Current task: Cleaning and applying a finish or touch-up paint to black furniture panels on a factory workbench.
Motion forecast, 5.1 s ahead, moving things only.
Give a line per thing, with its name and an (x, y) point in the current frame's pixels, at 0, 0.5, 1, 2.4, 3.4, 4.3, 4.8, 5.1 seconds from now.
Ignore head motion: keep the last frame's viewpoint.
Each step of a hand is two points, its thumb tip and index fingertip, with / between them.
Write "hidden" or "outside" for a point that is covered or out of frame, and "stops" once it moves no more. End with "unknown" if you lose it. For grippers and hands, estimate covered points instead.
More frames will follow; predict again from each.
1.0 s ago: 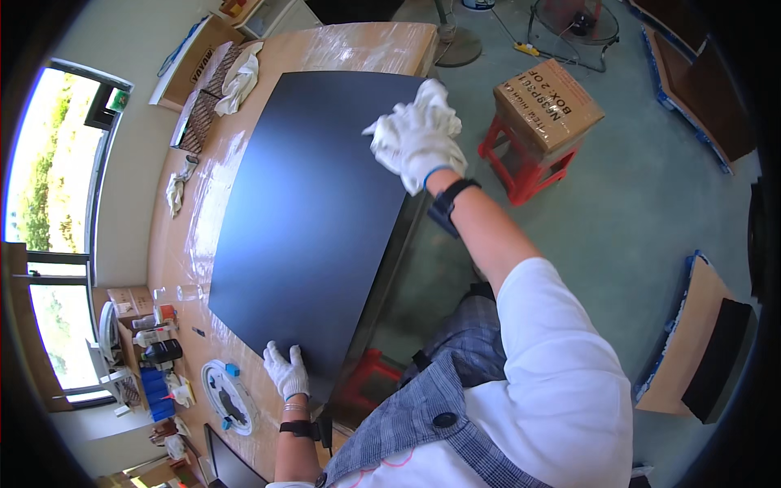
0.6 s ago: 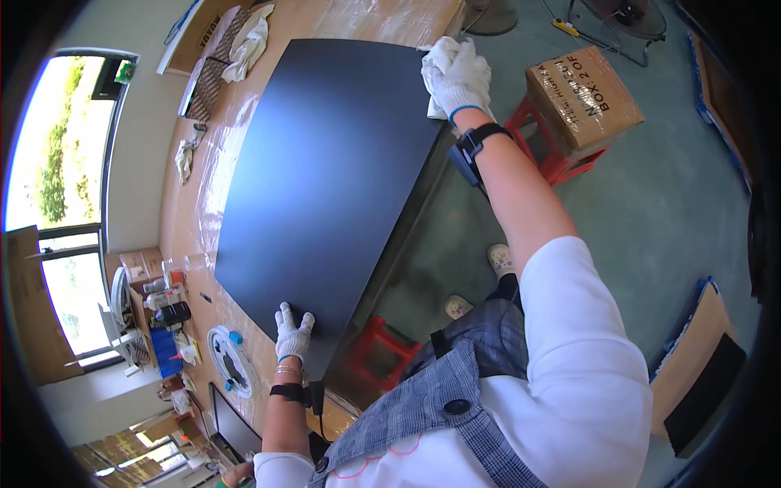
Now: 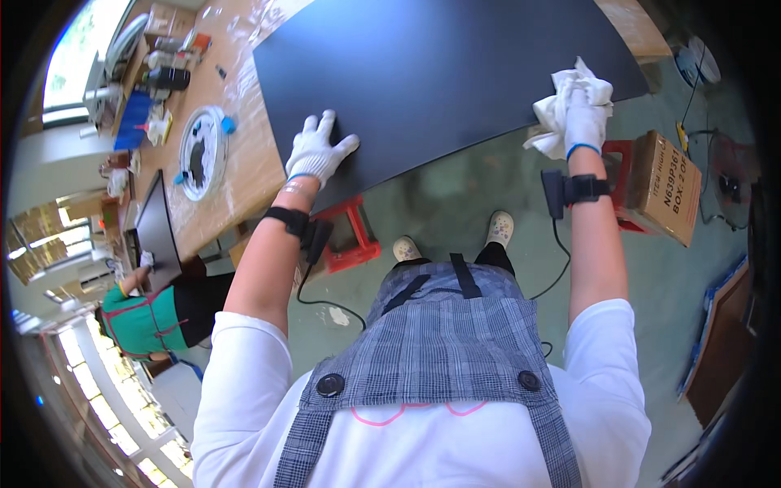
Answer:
white wiping cloth: (564, 107) (316, 219) (407, 123) (323, 101) (293, 155) (295, 29) (302, 100) outside
left hand: (355, 139)/(327, 113) (310, 160)/(319, 145) (277, 215)/(284, 204) (321, 221)/(330, 214) (322, 198)/(339, 196) (319, 185)/(335, 201) (314, 191)/(328, 202) (308, 187)/(320, 198)
right hand: (564, 80)/(572, 82) (308, 213)/(324, 206) (370, 111)/(373, 77) (313, 108)/(312, 90) (289, 161)/(284, 153) (281, 24)/(280, 17) (295, 72)/(300, 74) (398, 8)/outside

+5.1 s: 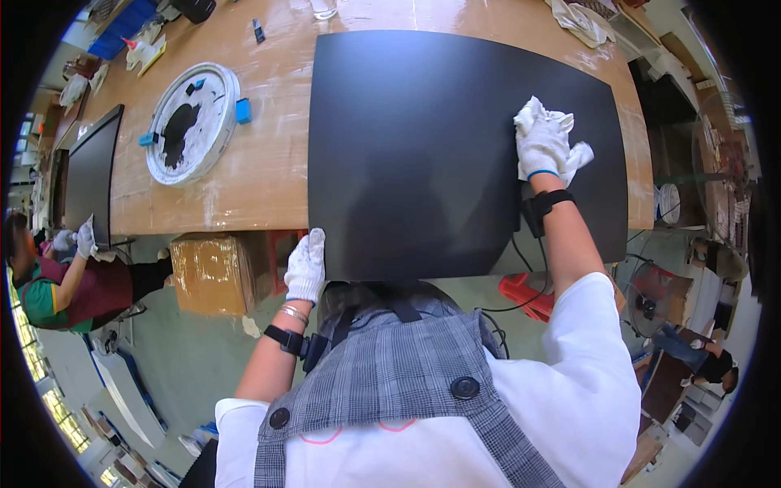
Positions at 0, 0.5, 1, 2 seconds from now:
white wiping cloth: (547, 132) (508, 130) (541, 194) (487, 220)
left hand: (318, 233)/(315, 240) (320, 229)/(318, 234) (326, 235)/(321, 231) (341, 231)/(336, 209)
right hand: (509, 117)/(520, 108) (464, 117)/(478, 120) (514, 167)/(518, 165) (483, 186)/(470, 186)

